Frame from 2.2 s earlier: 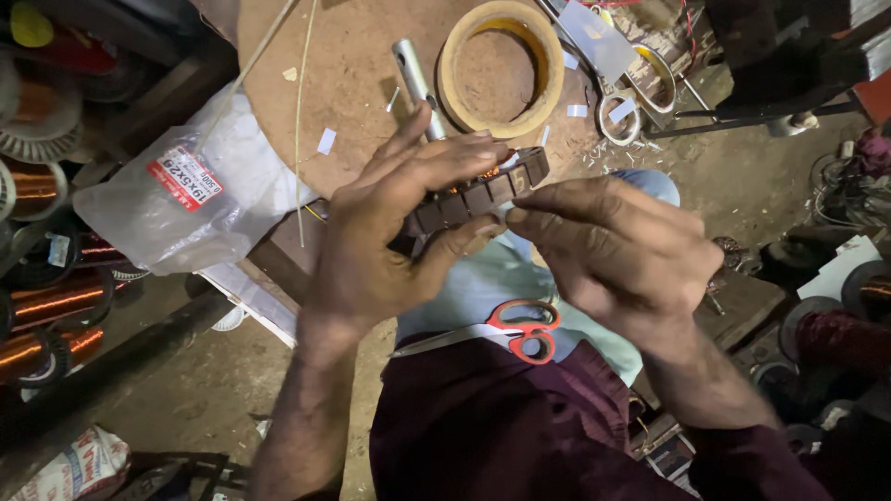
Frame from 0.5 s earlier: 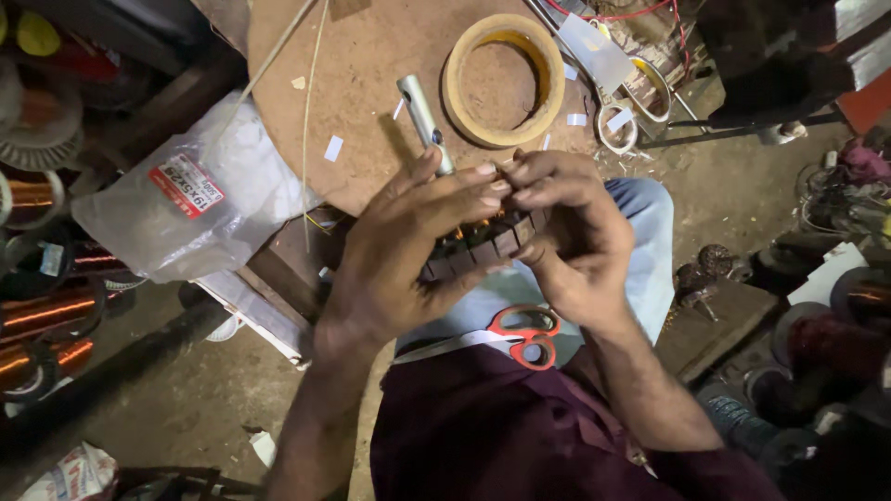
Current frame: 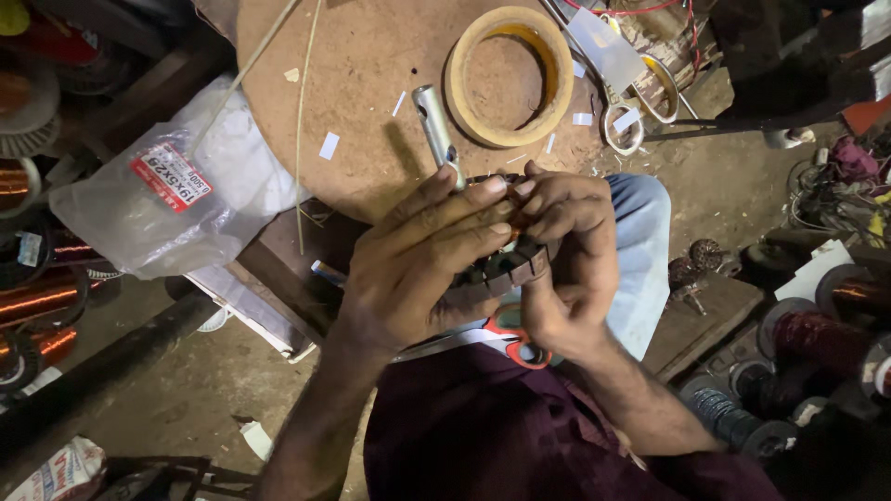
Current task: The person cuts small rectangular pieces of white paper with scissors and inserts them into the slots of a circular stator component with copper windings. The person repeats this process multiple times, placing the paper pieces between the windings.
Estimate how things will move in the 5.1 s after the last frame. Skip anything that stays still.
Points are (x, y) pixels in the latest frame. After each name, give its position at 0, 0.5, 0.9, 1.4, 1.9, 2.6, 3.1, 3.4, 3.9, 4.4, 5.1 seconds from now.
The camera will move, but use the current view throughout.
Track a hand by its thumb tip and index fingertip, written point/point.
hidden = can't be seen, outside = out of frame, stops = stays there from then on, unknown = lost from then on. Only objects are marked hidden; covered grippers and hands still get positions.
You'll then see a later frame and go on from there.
circular stator with copper windings: (487, 250) (482, 231) (456, 168) (436, 165) stops
red-handled scissors: (490, 335) (490, 335) (490, 335) (490, 335) (509, 353) (573, 302) (555, 253) (571, 267) (555, 272) (512, 346) (503, 342)
white paper strip: (606, 50) (606, 50) (625, 57) (598, 284) (583, 224) (555, 167) (527, 103) (518, 90) stops
small white paper piece: hidden hidden hidden hidden hidden hidden hidden (583, 205) (573, 200) (568, 227) (582, 261)
left hand: (511, 299)/(500, 225) (513, 274)/(495, 214) (465, 167)/(428, 109) (593, 315)/(600, 264) (564, 263)/(555, 219) (545, 224)/(530, 168) (538, 178)/(519, 124) (565, 216)/(562, 169) (569, 220)/(565, 175) (559, 251)/(551, 204) (568, 280)/(558, 252)
right hand: (523, 248)/(541, 234) (510, 256)/(530, 202) (683, 138)/(654, 86) (649, 266)/(652, 254) (548, 364)/(517, 329) (547, 362)/(547, 315) (531, 309)/(542, 283) (547, 331)/(544, 280) (526, 343)/(540, 298) (543, 377)/(521, 343) (597, 263)/(599, 242)

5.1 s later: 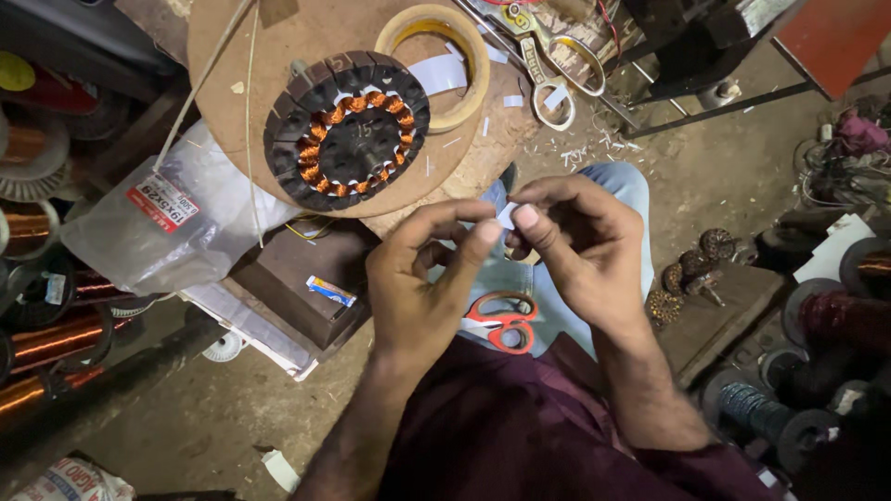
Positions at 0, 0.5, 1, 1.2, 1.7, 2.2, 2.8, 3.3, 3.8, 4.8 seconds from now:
circular stator with copper windings: (347, 131) (347, 131) (347, 131) (347, 131) (347, 131) (342, 125) (406, 181) (416, 186) (403, 177) (421, 171)
small white paper piece: (507, 216) (497, 223) (501, 229) (492, 220) (499, 230) (518, 232) (469, 203) (445, 190) (431, 182) hidden
left hand: (491, 231)/(484, 209) (482, 234)/(480, 207) (475, 229)/(480, 215) (481, 231)/(482, 204) (488, 232)/(482, 227) (367, 116)/(312, 61) (400, 195)/(408, 140) (408, 198)/(423, 143) (419, 198)/(401, 155) (454, 203)/(425, 131)
right hand: (522, 216)/(524, 198) (516, 236)/(521, 208) (509, 234)/(515, 219) (510, 235)/(517, 218) (520, 229)/(522, 224) (526, 228)/(526, 220) (490, 205)/(492, 191) (475, 189)/(459, 174) (471, 190)/(457, 174) (489, 195)/(450, 162)

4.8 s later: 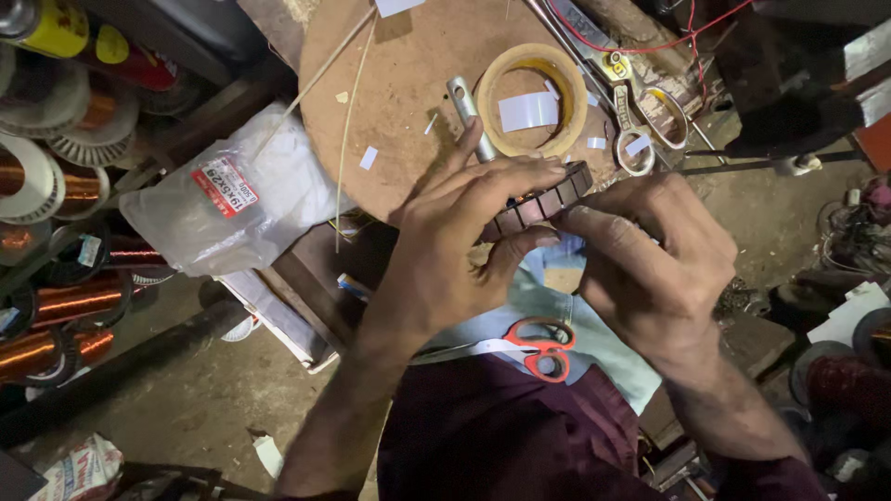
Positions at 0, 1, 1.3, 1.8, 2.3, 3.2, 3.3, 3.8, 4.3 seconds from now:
circular stator with copper windings: (526, 202) (507, 249) (499, 254) (494, 239) (471, 157) (464, 160) stops
red-handled scissors: (507, 347) (507, 347) (507, 347) (507, 347) (507, 347) (510, 349) (509, 347) (570, 302) (561, 277)
white paper strip: (528, 111) (528, 111) (528, 111) (528, 111) (543, 102) (550, 237) (567, 231) (575, 184) (575, 161)
left hand: (561, 241)/(556, 170) (522, 291)/(499, 236) (529, 299)/(498, 248) (489, 266)/(516, 236) (465, 158)/(438, 119) (545, 250)/(541, 223) (547, 250)/(543, 223) (562, 217)/(550, 166) (559, 189)/(547, 148)
right hand: (595, 237)/(574, 204) (544, 274)/(562, 242) (538, 271)/(559, 255) (523, 265)/(545, 234) (554, 124)/(545, 73) (549, 369)/(529, 338) (557, 376)/(529, 330) (547, 364)/(564, 330) (538, 347)/(551, 303)

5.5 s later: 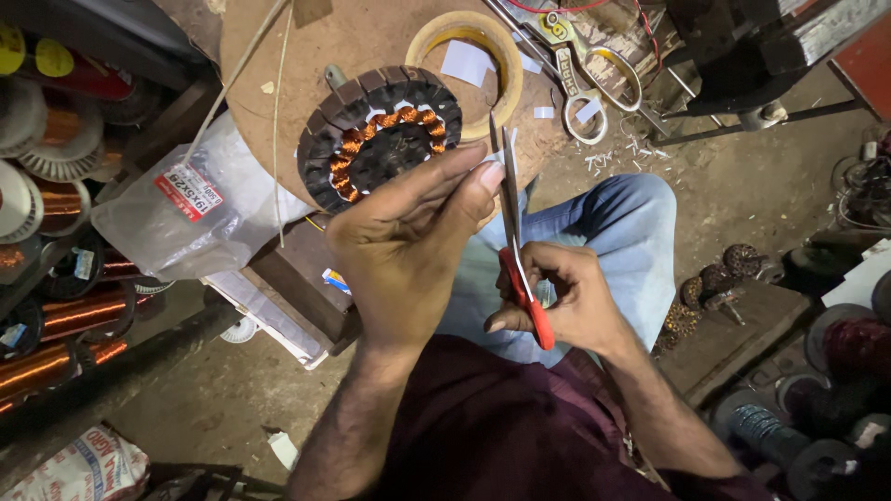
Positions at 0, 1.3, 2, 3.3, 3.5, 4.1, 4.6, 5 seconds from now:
circular stator with copper windings: (379, 139) (379, 139) (379, 139) (417, 159) (428, 175) (432, 187) stops
red-handled scissors: (517, 262) (494, 332) stops
small white paper piece: (494, 159) (537, 257) (525, 255) (524, 238) (517, 227) (473, 201) (455, 195) hidden
left hand: (480, 180)/(473, 143) (521, 267)/(524, 240) (511, 260)/(506, 233) (428, 182)/(411, 118) (444, 186)/(430, 130) (433, 210)/(442, 144) (440, 214)/(430, 168) (447, 211)/(432, 158)
right hand: (495, 327)/(513, 291) (553, 263)/(557, 244) (538, 271)/(555, 251) (534, 241)/(536, 229) (524, 227)/(537, 212) (510, 201)/(497, 191) (507, 218)/(493, 197) (491, 226)/(456, 184)

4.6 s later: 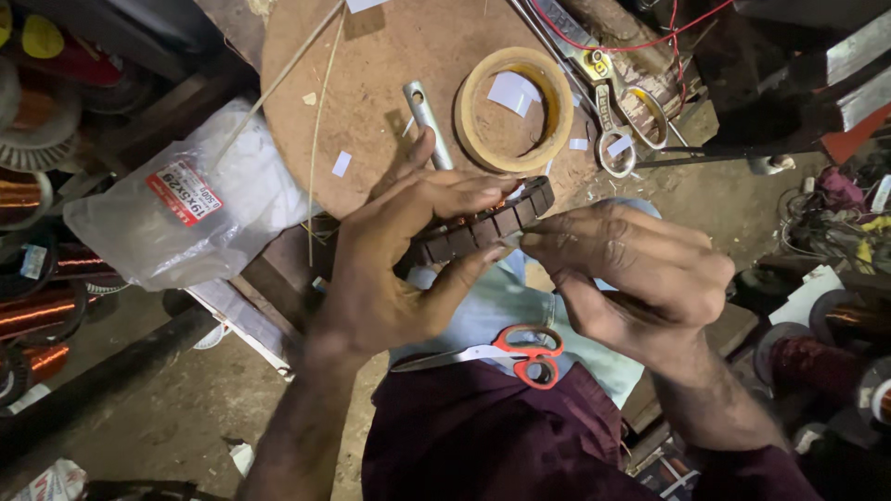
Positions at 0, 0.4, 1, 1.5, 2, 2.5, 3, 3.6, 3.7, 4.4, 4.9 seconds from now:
circular stator with copper windings: (480, 223) (483, 223) (488, 215) (489, 212) (480, 239) (484, 259) (481, 257) (448, 171) (450, 169) (437, 178) (438, 180)
white paper strip: (512, 92) (512, 92) (512, 92) (512, 92) (512, 92) (512, 92) (512, 92) (512, 92) (512, 92) (522, 93) (570, 278)
left hand: (488, 255)/(486, 211) (497, 253)/(494, 202) (479, 240)/(502, 189) (474, 242)/(503, 181) (481, 267)/(482, 220) (498, 314)/(477, 253) (491, 294)/(475, 246) (441, 179)/(409, 136) (444, 181)/(408, 132) (412, 256)/(358, 240) (564, 282)/(575, 246)
right hand: (565, 266)/(553, 245) (545, 273)/(524, 234) (551, 262)/(526, 219) (548, 252)/(534, 213) (507, 257)/(513, 204) (516, 278)/(538, 255) (515, 283)/(529, 249) (537, 127)/(533, 93) (538, 126)/(526, 95) (506, 104)/(517, 64) (593, 268)/(605, 238)

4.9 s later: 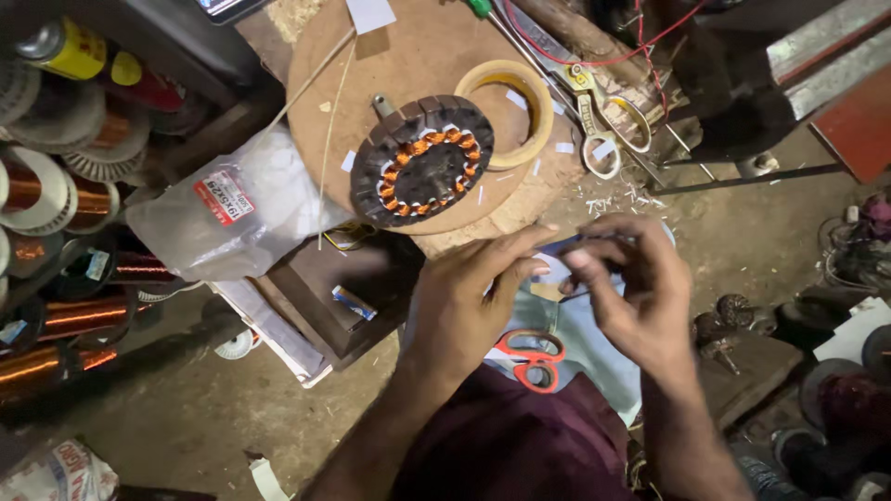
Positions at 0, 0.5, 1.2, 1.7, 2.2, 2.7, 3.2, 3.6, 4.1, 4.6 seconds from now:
red-handled scissors: (501, 356) (499, 354) (569, 279) (577, 223) (548, 266) (536, 309) (515, 362) stops
white paper strip: (553, 264) (561, 238) (578, 172) (520, 134) stops
small white paper piece: hidden hidden hidden (534, 163) (534, 172) (507, 196) (572, 275) (573, 271) (563, 267) hidden
left hand: (541, 260)/(547, 223) (548, 250)/(546, 214) (562, 192)/(557, 152) (533, 180)/(526, 126) (533, 188)/(526, 155) (514, 214)/(511, 168) (560, 280)/(564, 264) (564, 282)/(570, 260) (551, 278)/(549, 247) (550, 282)/(550, 273)
right hand: (577, 258)/(589, 231) (544, 383)/(511, 340) (540, 349)/(550, 303) (542, 260)/(552, 253) (516, 326)/(530, 288) (525, 358)/(528, 327) (579, 286)/(582, 262) (582, 283)/(585, 261) (575, 285)/(584, 271) (574, 278)/(575, 273)

